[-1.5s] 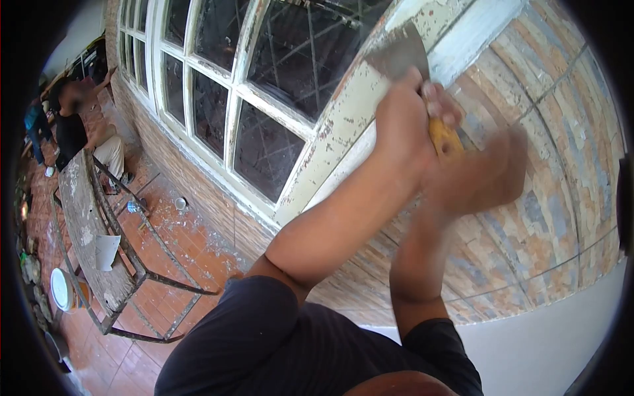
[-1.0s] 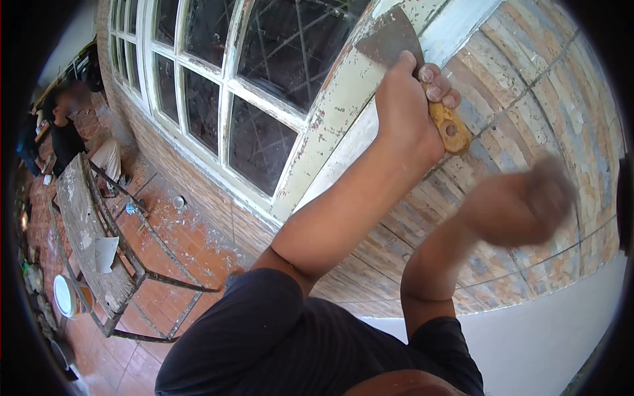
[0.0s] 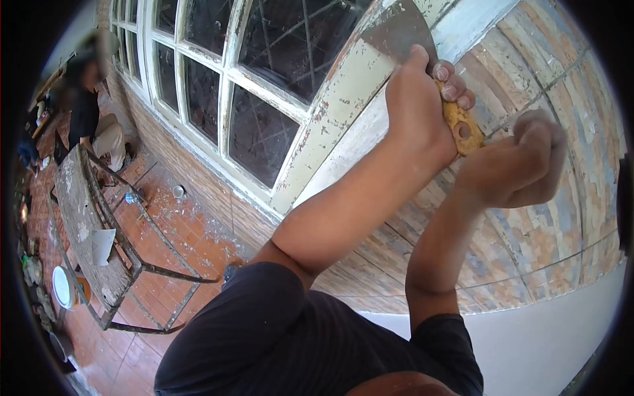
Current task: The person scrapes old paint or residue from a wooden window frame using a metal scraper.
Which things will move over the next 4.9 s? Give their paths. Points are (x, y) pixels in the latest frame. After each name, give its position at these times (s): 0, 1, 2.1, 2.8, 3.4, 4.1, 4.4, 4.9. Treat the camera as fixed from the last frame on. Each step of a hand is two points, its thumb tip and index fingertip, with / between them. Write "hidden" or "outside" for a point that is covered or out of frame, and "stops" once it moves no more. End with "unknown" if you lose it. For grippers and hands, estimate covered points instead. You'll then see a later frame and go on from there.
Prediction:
metal scraper with wooden handle: (424, 71) (421, 64) (421, 71) (392, 177) (326, 120) (300, 156) (258, 138) (251, 148)
left hand: (419, 53)/(435, 74) (412, 53)/(429, 71) (412, 57)/(436, 80) (379, 203)/(382, 186) (321, 144)/(338, 133) (290, 165)/(293, 166) (253, 142)/(255, 151) (246, 154)/(247, 163)
right hand: (543, 119)/(519, 130) (525, 140)/(531, 139) (505, 119)/(498, 117) (420, 160)/(413, 143) (357, 113)/(416, 80) (351, 165)/(344, 168) (369, 65)/(406, 27) (352, 37)/(401, 4)

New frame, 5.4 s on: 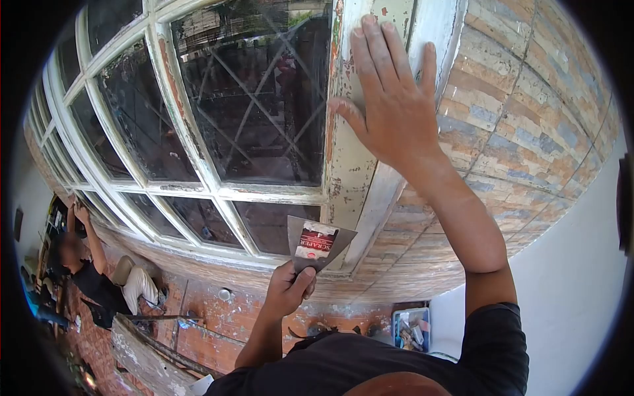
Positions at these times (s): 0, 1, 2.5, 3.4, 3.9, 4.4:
metal scraper with wooden handle: (309, 259) (324, 299) (432, 106) (366, 91) (358, 82) (368, 86)
left hand: (310, 267)/(313, 277) (325, 296)/(333, 300) (446, 120)/(409, 52) (379, 55)/(391, 87) (363, 46)/(377, 66) (373, 49)/(385, 65)
right hand: (330, 109)/(355, 43) (422, 337)/(420, 333) (477, 139)/(405, 120) (392, 74)/(381, 31) (383, 65)/(365, 26) (396, 55)/(371, 25)

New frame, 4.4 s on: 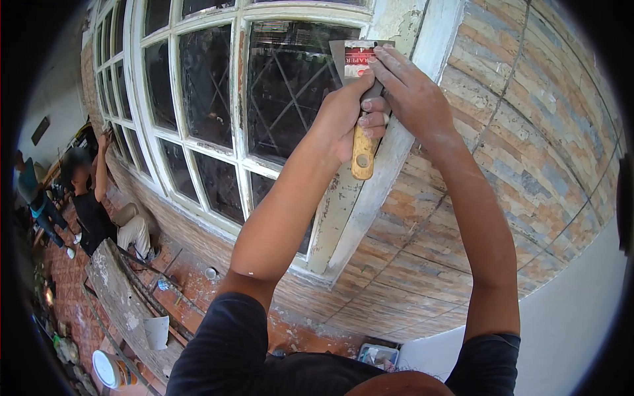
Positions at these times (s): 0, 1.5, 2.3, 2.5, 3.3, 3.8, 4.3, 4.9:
metal scraper with wooden handle: (365, 99) (376, 99) (384, 95) (383, 97) (389, 93) (384, 93) (387, 76) (383, 83)
left hand: (371, 74)/(376, 85) (381, 72)/(390, 83) (386, 68)/(397, 78) (382, 68)/(395, 77) (382, 65)/(393, 75) (385, 63)/(396, 79) (384, 50)/(393, 66) (385, 58)/(394, 72)
right hand: (391, 83)/(376, 59) (397, 84)/(382, 57) (400, 83)/(382, 52) (397, 82)/(378, 51) (400, 88)/(386, 49) (404, 80)/(381, 49) (397, 70)/(384, 41) (399, 76)/(385, 45)

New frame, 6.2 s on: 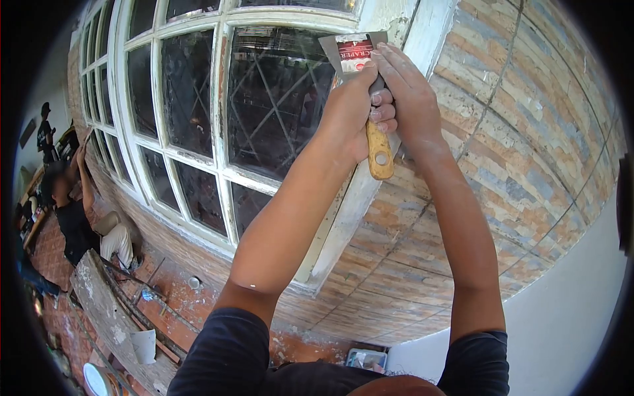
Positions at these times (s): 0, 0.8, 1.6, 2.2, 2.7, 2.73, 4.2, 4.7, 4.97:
metal scraper with wooden handle: (371, 94) (374, 92) (295, 155) (272, 254) (372, 199) (375, 185) (350, 78) (365, 67) (355, 83)
left hand: (372, 65)/(383, 77) (372, 63)/(383, 75) (293, 141)/(329, 150) (286, 285)/(268, 244) (361, 224)/(374, 220) (368, 203)/(378, 208) (368, 75)/(361, 82) (378, 63)/(374, 68) (372, 81)/(369, 85)
right hand: (387, 82)/(375, 54) (389, 81)/(375, 50) (368, 91)/(370, 47) (325, 233)/(321, 204) (385, 155)/(390, 141) (390, 137)/(396, 125) (362, 61)/(354, 27) (368, 53)/(361, 18) (368, 69)/(352, 34)

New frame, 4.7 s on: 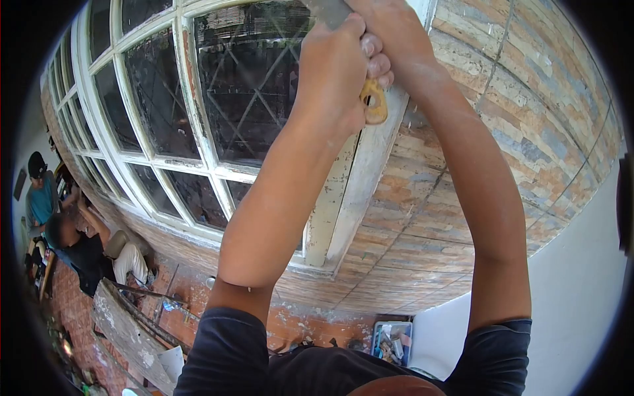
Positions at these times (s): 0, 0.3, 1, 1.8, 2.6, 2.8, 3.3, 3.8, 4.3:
metal scraper with wooden handle: (351, 28) (342, 49) (350, 49) (302, 297) (387, 282) (372, 298) (421, 279) (419, 129) (383, 89)
left hand: (366, 20)/(362, 27) (363, 42)/(360, 48) (366, 36)/(370, 45) (314, 311)/(312, 299) (393, 287)/(390, 282) (380, 296)/(381, 292) (409, 281)/(402, 266) (438, 150)/(437, 131) (411, 111)/(410, 103)
right hand: (351, 13)/outside (354, 31)/outside (349, 33)/outside (384, 268)/(382, 266) (411, 322)/(404, 300) (410, 344)/(412, 311) (465, 327)/(473, 318) (480, 211)/(476, 199) (469, 150)/(445, 156)

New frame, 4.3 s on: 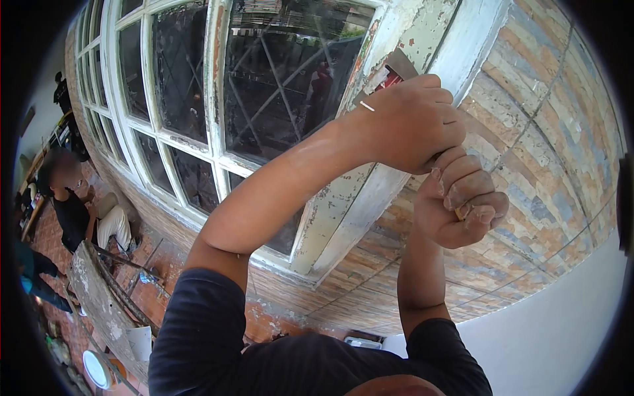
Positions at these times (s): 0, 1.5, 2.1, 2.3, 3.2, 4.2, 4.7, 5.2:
metal scraper with wooden handle: (420, 123) (441, 139) (436, 118) (440, 119) (441, 123) (443, 129) (446, 130) (431, 107)
left hand: (439, 150)/(441, 142) (464, 147)/(459, 142) (466, 135)/(455, 129) (464, 130)/(454, 124) (456, 117)/(443, 118) (458, 133)/(450, 129) (457, 130)/(452, 125) (455, 126)/(449, 120)
right hand: (493, 212)/(469, 211) (521, 211)/(499, 221) (528, 195)/(502, 199) (529, 188)/(502, 189) (590, 236)/(603, 242) (591, 251)/(602, 203) (600, 258)/(610, 211) (519, 151)/(537, 131)

